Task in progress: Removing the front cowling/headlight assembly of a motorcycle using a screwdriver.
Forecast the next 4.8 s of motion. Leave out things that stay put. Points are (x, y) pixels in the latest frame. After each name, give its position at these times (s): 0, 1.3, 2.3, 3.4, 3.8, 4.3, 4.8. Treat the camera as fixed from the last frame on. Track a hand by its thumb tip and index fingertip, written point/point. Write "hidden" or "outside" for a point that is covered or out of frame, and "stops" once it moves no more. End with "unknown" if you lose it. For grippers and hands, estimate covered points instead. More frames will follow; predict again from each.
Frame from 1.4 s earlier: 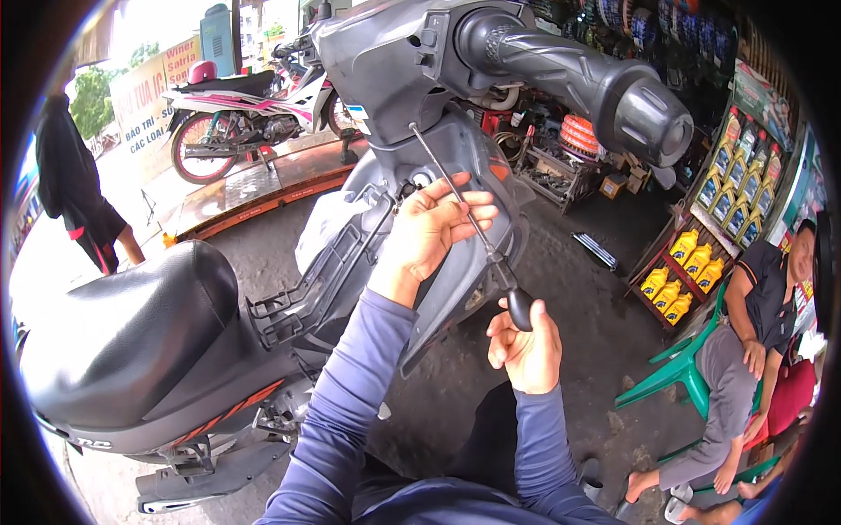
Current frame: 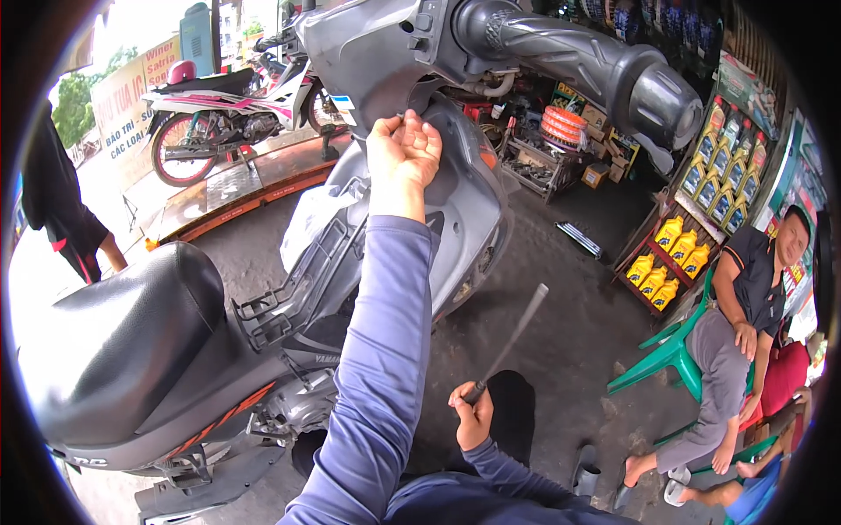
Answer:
long black-handled screwdriver: (503, 352) (425, 217) (423, 196) (422, 195) (425, 196) (438, 265) (434, 263)
left hand: (396, 119)/(401, 118) (424, 145)/(425, 123) (425, 105)/(445, 109) (430, 108)/(434, 101) (421, 96)/(435, 89) (430, 88)/(444, 90) (432, 87)/(432, 107)
right hand: (460, 396)/(463, 394) (420, 239)/(405, 238) (409, 215)/(407, 213) (409, 209)/(408, 209) (405, 215)/(413, 208) (428, 273)/(432, 273) (426, 274)/(428, 273)

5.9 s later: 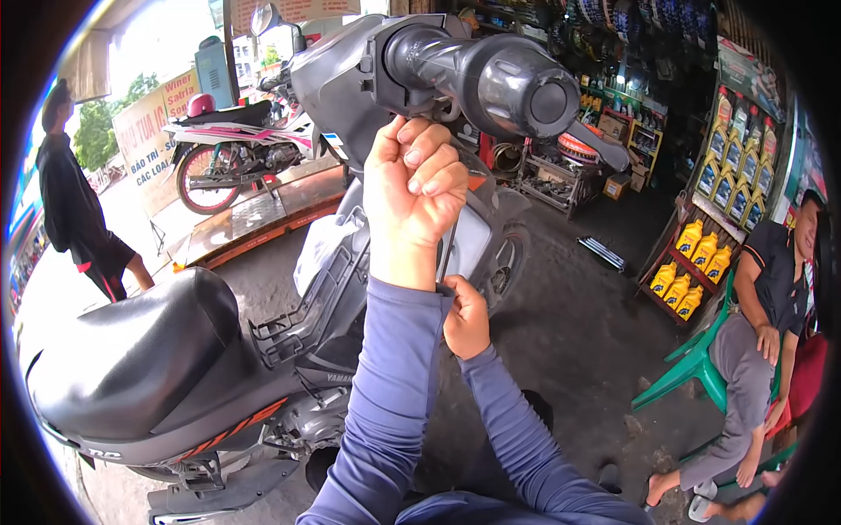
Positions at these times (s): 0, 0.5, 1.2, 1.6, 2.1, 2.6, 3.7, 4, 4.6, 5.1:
long black-handled screwdriver: (443, 269) (436, 280) (434, 287) (436, 281) (435, 288) (443, 281) (522, 179) (524, 146) (516, 148) (587, 339)
left hand: (392, 116)/(399, 136) (423, 117)/(423, 123) (391, 122)/(418, 129) (396, 136)/(425, 137) (414, 124)/(411, 124) (391, 121)/(405, 139) (404, 114)/(424, 128) (407, 117)/(429, 128) (407, 121)/(428, 118) (443, 410)/(451, 405)
right hand: (436, 294)/(434, 288) (428, 298)/(430, 300) (427, 295)/(430, 297) (430, 297)/(429, 294) (428, 301)/(429, 302) (434, 299)/(433, 299) (545, 204)/(546, 187) (576, 178)/(566, 152) (589, 188)/(572, 157) (590, 357)/(591, 363)

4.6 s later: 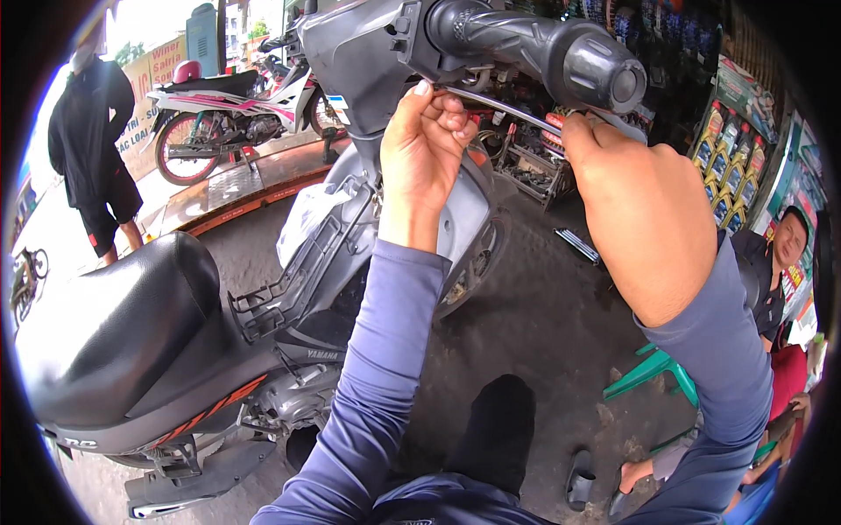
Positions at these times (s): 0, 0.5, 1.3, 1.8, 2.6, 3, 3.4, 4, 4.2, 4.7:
long black-handled screwdriver: (536, 122) (573, 318) hidden hidden hidden hidden hidden hidden hidden hidden
grey front cowling with headlight: hidden hidden (448, 70) (448, 70) (403, 132) (400, 133) (390, 109) (398, 91) (405, 85) (401, 93)
left hand: (424, 87)/(444, 87) (430, 384)/(438, 379) (449, 433)/(439, 434) unknown
right hand: (601, 166)/(587, 137) (575, 335)/(575, 341) (452, 382)/(448, 393) (482, 108)/(473, 128) (349, 102)/(334, 137) (349, 93)/(334, 123) (341, 95)/(330, 115) (344, 86)/(320, 109) (353, 81)/(334, 103) (341, 69)/(326, 101)

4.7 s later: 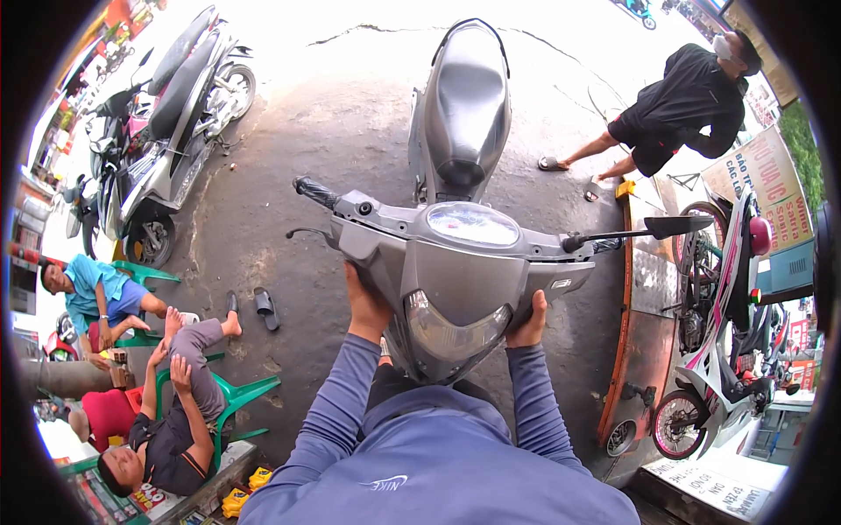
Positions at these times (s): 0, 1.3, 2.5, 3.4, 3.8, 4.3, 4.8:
grey front cowling with headlight: (457, 297) (464, 313) (455, 335) (453, 372) (479, 320) (478, 308) (469, 315)
left hand: (346, 261)/(374, 244) (354, 291)/(377, 275) (357, 291)/(359, 276) (341, 274)/(343, 264) (434, 296)/(424, 299) (454, 304)/(425, 317) (461, 321)/(440, 326)
right hand: (542, 293)/(521, 273) (545, 314)/(528, 294) (536, 331)/(530, 314) (531, 370)/(534, 339) (529, 349)/(524, 338) (493, 262)/(482, 235) (503, 312)/(500, 313)

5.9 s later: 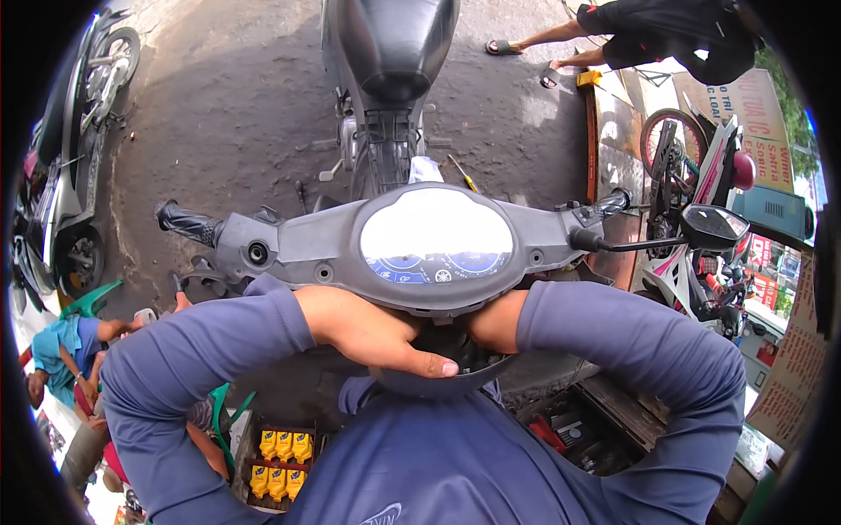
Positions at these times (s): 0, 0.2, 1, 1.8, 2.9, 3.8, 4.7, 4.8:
left hand: (453, 369)/(406, 348) (452, 373)/(411, 343) (441, 349)/(427, 331) (416, 360)/(398, 342) (427, 334)/(427, 322) (444, 331)/(447, 318) (436, 337)/(441, 325) (434, 336)/(439, 324)
right hand: (479, 331)/(463, 325) (462, 323)/(442, 313) (458, 334)/(441, 321) (457, 329)/(441, 317) (450, 318)/(433, 303) (461, 397)/(491, 369) (467, 398)/(498, 368) (468, 397)/(499, 368)

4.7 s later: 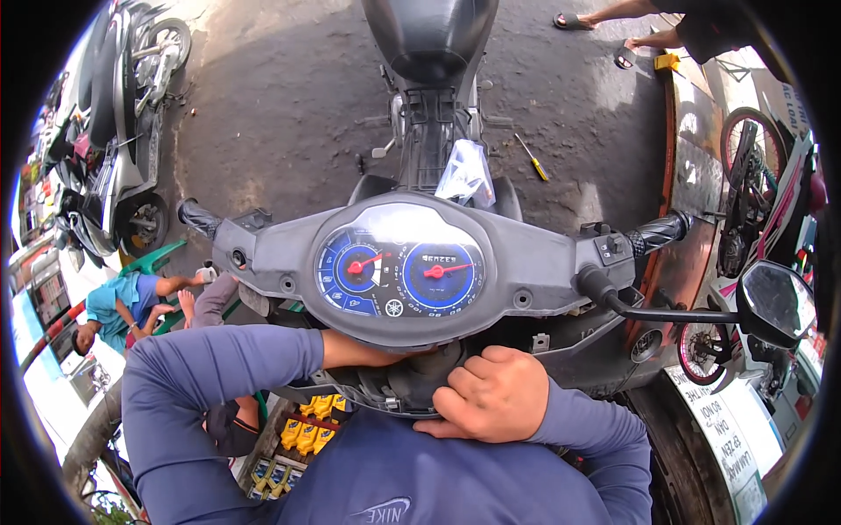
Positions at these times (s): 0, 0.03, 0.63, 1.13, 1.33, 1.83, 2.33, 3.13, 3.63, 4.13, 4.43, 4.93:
grey front cowling with headlight: (420, 382) (420, 382) (417, 384) (420, 376) (429, 379) (437, 386) (434, 391) (412, 440) (401, 490) (385, 489) (383, 480) (379, 478)
left hand: (431, 347)/(442, 335) (430, 346)/(441, 332) (439, 345)/(458, 312) (443, 325)/(449, 306) (449, 335)/(449, 310) (398, 377)/(396, 334) (336, 334)/(372, 328) (389, 407)/(416, 398) (357, 456)/(391, 467) (348, 454)/(367, 472) (344, 456)/(357, 443) (340, 452)/(365, 444)
right hand: (434, 422)/(473, 402) (435, 422)/(473, 402) (433, 419)/(475, 398) (444, 419)/(471, 395) (443, 425)/(471, 402) (456, 438)/(509, 409) (434, 461)/(472, 466) (457, 476)/(451, 470) (451, 489)/(441, 488) (407, 501)/(394, 503) (397, 493)/(378, 495) (381, 493)/(366, 488)

